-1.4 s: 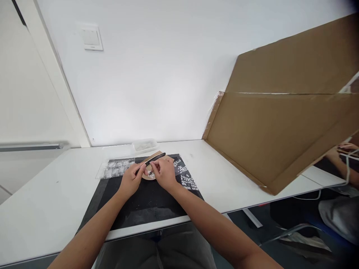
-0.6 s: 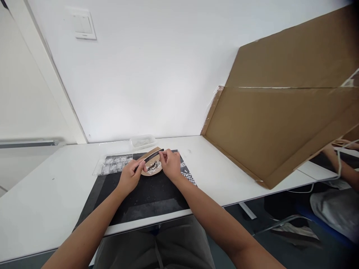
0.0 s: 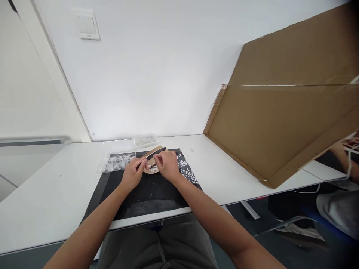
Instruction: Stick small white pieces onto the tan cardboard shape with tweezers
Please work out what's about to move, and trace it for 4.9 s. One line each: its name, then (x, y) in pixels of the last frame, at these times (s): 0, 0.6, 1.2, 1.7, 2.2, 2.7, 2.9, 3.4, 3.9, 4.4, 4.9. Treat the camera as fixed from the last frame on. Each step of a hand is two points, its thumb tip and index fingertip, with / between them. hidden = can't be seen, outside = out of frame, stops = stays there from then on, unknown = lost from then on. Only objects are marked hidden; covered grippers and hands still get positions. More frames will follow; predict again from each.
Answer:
right hand: (156, 156)/(158, 159) (155, 156)/(157, 159) (160, 152)/(161, 156) (156, 155)/(157, 159) (153, 157)/(154, 162) (158, 154)/(159, 159) (153, 157)/(154, 160) (158, 154)/(159, 158) (171, 147)/(171, 151) (164, 150)/(165, 154) (165, 149)/(166, 153)

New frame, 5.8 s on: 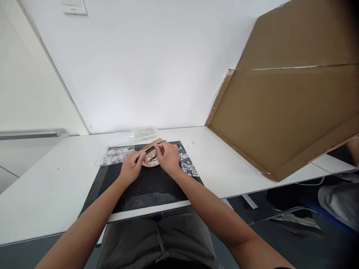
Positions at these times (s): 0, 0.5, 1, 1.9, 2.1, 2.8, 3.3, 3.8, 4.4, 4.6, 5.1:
right hand: (155, 146)/(157, 150) (154, 147)/(156, 151) (152, 148)/(154, 153) (159, 144)/(160, 149) (160, 143)/(160, 148) (161, 142)/(162, 148) (163, 142)/(163, 146) (161, 144)/(161, 148) (155, 147)/(156, 152) (157, 145)/(158, 150) (152, 149)/(153, 154)

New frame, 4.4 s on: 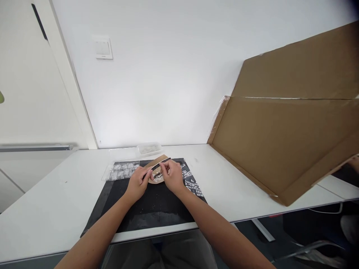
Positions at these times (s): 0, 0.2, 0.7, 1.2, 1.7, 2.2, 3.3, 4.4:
right hand: (161, 163)/(162, 168) (163, 161)/(163, 166) (158, 165)/(159, 170) (159, 164)/(160, 168) (159, 164)/(160, 169) (159, 165)/(160, 169) (159, 164)/(161, 168) (168, 159)/(169, 163)

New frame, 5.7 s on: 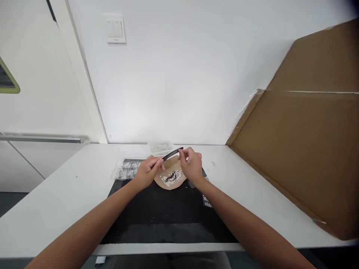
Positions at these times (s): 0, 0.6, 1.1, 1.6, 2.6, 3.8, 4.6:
black curved nail file: (168, 156) (167, 164) (170, 164) (168, 165) (170, 179) (175, 180) (176, 177)
left hand: (162, 160)/(163, 171) (162, 168)/(165, 179) (163, 169)/(165, 180) (162, 168)/(163, 179) (168, 182)/(175, 176) (170, 185)/(175, 180) (169, 183)/(177, 176)
right hand: (179, 151)/(180, 156) (178, 158)/(179, 164) (174, 161)/(175, 168) (177, 160)/(177, 165) (149, 162)/(147, 163) unknown

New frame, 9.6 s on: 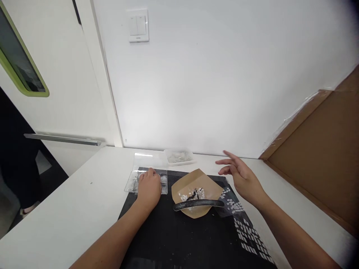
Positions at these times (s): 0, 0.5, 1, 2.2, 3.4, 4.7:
left hand: (157, 179)/(158, 181) (156, 176)/(158, 180) (156, 176)/(156, 180) (156, 179)/(156, 182) (167, 177)/(166, 178) (172, 181)/(176, 178)
right hand: (227, 162)/(222, 152) (233, 176)/(244, 160) (231, 175)/(241, 163) (227, 178)/(235, 164) (234, 175)/(222, 171) (262, 175)/(270, 167)

